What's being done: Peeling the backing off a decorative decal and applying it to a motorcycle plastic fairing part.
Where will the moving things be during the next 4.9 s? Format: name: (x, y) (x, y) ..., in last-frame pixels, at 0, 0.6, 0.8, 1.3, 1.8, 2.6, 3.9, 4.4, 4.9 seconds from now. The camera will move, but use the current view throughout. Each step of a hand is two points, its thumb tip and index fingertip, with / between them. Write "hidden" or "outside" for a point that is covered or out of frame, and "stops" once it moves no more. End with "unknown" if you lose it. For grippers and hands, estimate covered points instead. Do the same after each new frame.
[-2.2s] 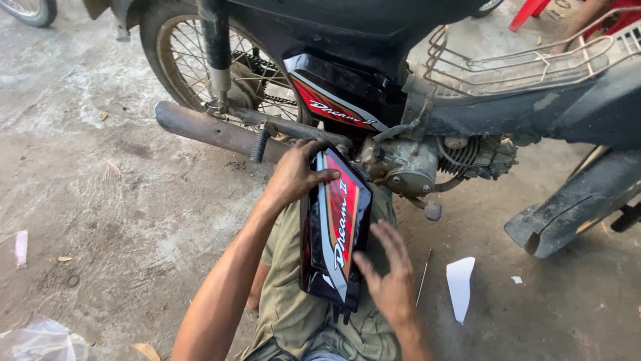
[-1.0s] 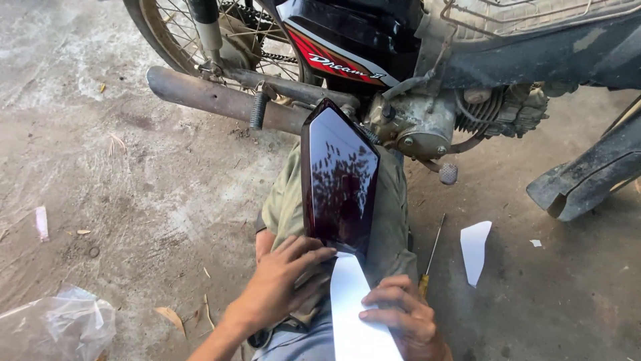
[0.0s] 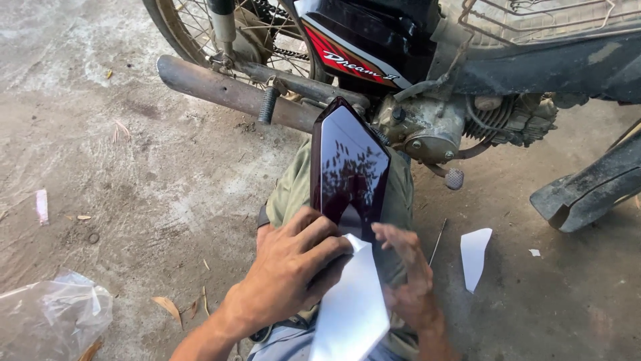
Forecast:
red Dream II decal: (351, 306) (345, 218) (342, 212) (340, 207) (345, 199) (347, 179) stops
long white decal backing paper: (351, 306) (352, 208) (353, 202) (358, 198) (366, 183) (357, 143) (362, 142) stops
left hand: (340, 261)/(349, 246) (351, 265)/(299, 190) (358, 258)/(314, 187) (357, 250)/(319, 185) (358, 235)/(318, 186) (355, 196)/(312, 142) (357, 224)/(308, 158) (364, 231)/(314, 164) (357, 261)/(313, 197)
right hand: (362, 270)/(386, 233) (351, 220)/(354, 205) (350, 213)/(353, 199) (350, 208)/(354, 195) (351, 199)/(355, 186) (350, 175)/(359, 165) (351, 170)/(363, 165) stops

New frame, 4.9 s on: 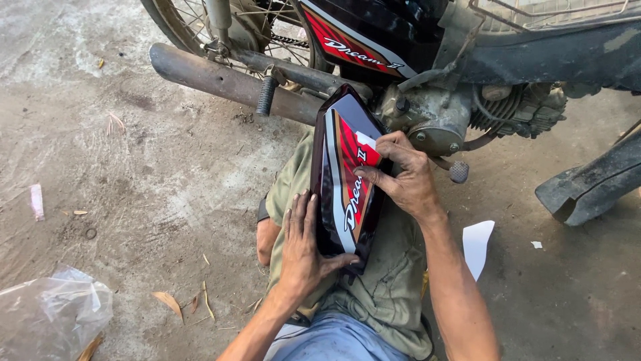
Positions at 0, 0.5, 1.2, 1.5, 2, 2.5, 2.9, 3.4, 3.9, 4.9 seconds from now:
red Dream II decal: (353, 175) (353, 173) (356, 171) (356, 173) (356, 172) (357, 173) (354, 174) (353, 171) (352, 173) (346, 193)
long white decal backing paper: (367, 140) (366, 140) (366, 138) (365, 138) (365, 138) (363, 138) (360, 140) (355, 137) (358, 134) (359, 172)
left hand: (359, 262)/(313, 196) (359, 244)/(314, 186) (367, 250)/(316, 182) (362, 252)/(314, 181) (341, 231)/(319, 185) (349, 242)/(319, 184) (358, 245)/(317, 185) (368, 246)/(319, 187) (362, 258)/(316, 182) (364, 192)/(336, 117)
right hand: (353, 168)/(369, 166) (354, 167)/(368, 165) (356, 166)/(368, 163) (355, 165)/(367, 163) (355, 166)/(368, 162) (355, 165)/(368, 163) (355, 167)/(367, 165) (356, 168)/(366, 162) (354, 166)/(365, 161) (366, 178)/(363, 167)

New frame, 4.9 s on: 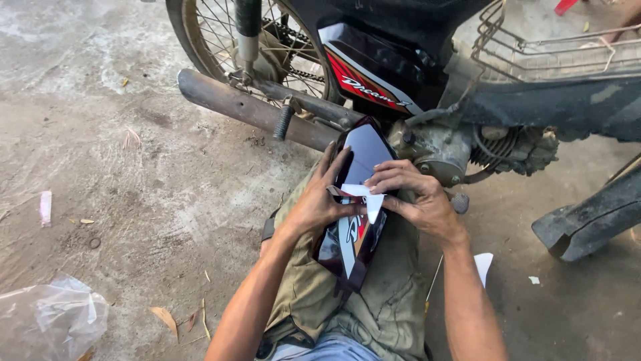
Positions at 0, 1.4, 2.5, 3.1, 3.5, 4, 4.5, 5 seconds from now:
red Dream II decal: (354, 216) (360, 208) (366, 191) (377, 191) (369, 196) stops
long white decal backing paper: (367, 197) (377, 149) (442, 68) (537, 283) (460, 308) stops
left hand: (370, 216)/(347, 146) (366, 181)/(353, 127) (382, 139)/(365, 121) (387, 109)/(378, 123) (361, 206)/(352, 140) (362, 181)/(342, 155) (368, 175)/(343, 150) (365, 179)/(348, 151)
right hand: (374, 203)/(371, 192) (399, 105)/(395, 105) (487, 39)/(482, 38) (584, 269)/(587, 271) (483, 247)/(493, 251) (374, 200)/(418, 173) (362, 200)/(417, 169) (363, 202)/(415, 174)

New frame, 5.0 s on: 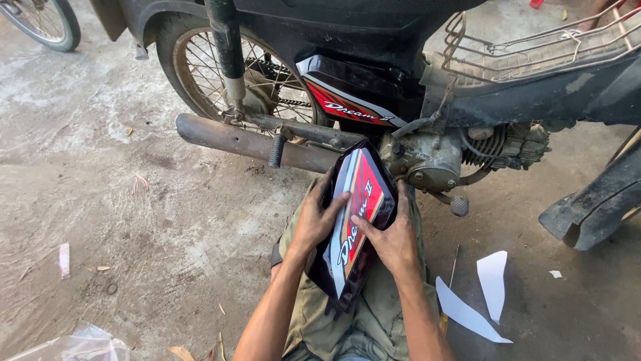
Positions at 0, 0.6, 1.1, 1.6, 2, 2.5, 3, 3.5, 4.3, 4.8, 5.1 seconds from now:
glossy dark plastic fairing panel: (352, 226) (356, 222) (364, 222) (361, 227) (364, 231) (364, 232) (362, 233) (365, 235) (359, 239) (356, 243) (349, 244)
red Dream II decal: (358, 210) (360, 212) (366, 219) (364, 229) (365, 233) (365, 234) (361, 235) (366, 239) (358, 242) (357, 246) (351, 247)
left hand: (351, 197)/(333, 171) (339, 192)/(328, 169) (346, 207)/(328, 174) (373, 225)/(325, 170) (345, 203)/(326, 169) (347, 205)/(325, 172) (364, 206)/(323, 165) (336, 196)/(330, 167) (349, 199)/(326, 166) (360, 208)/(336, 156) (357, 188)/(338, 158)
right hand: (352, 219)/(400, 185) (352, 220)/(395, 184) (369, 217)/(399, 188) (369, 214)/(399, 190) (384, 219)/(399, 189) (362, 227)/(398, 188) (354, 237)/(396, 190) (357, 219)/(392, 190) (357, 225)/(393, 191) (372, 223)/(387, 195) (380, 228)/(384, 195)

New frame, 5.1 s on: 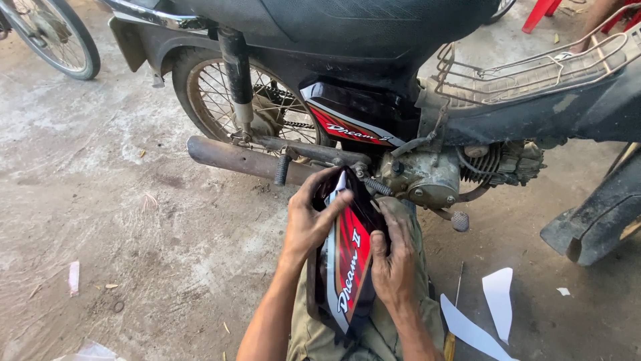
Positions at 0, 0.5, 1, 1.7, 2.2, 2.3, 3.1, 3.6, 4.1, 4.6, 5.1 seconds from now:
left hand: (353, 199)/(336, 171) (351, 224)/(328, 172) (334, 203)/(333, 173) (358, 224)/(330, 175) (320, 202)/(320, 180) (333, 215)/(315, 188) (345, 261)/(314, 209) (348, 266)/(315, 230) (343, 273)/(312, 238) (330, 247)/(313, 221) (321, 229)/(304, 212)
right hand: (375, 237)/(380, 206) (365, 235)/(377, 205) (342, 231)/(372, 201) (373, 228)/(370, 205) (355, 232)/(369, 205) (355, 229)/(369, 204) (356, 221)/(371, 203) (356, 224)/(372, 207) (357, 224)/(373, 208) (358, 223)/(374, 206) (339, 256)/(375, 221)

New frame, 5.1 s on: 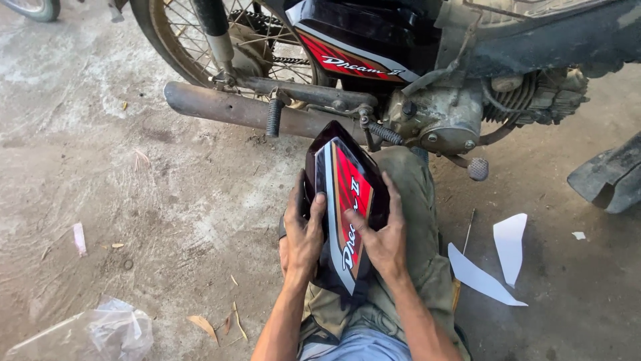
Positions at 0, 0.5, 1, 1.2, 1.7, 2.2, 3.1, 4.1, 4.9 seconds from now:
glossy dark plastic fairing panel: (347, 208) (338, 208) (336, 206) (333, 206) (330, 207) (332, 218) (342, 214) (347, 218) (355, 215)
red Dream II decal: (350, 208) (340, 208) (338, 208) (336, 210) (333, 212) (326, 218) (334, 215) (339, 218) (354, 218)
left hand: (321, 187)/(301, 166) (312, 193)/(296, 172) (311, 199)/(293, 175) (307, 201)/(290, 176) (304, 203)/(284, 177) (342, 229)/(291, 184) (351, 230)/(299, 188) (357, 244)/(301, 178) (381, 294)/(325, 228)
right hand: (343, 216)/(384, 174) (332, 240)/(359, 193) (338, 225)/(359, 196) (346, 218)/(357, 198) (345, 224)/(361, 196) (371, 217)/(358, 204) (377, 225)/(365, 214) (384, 231)/(372, 215) (393, 218)/(382, 206)

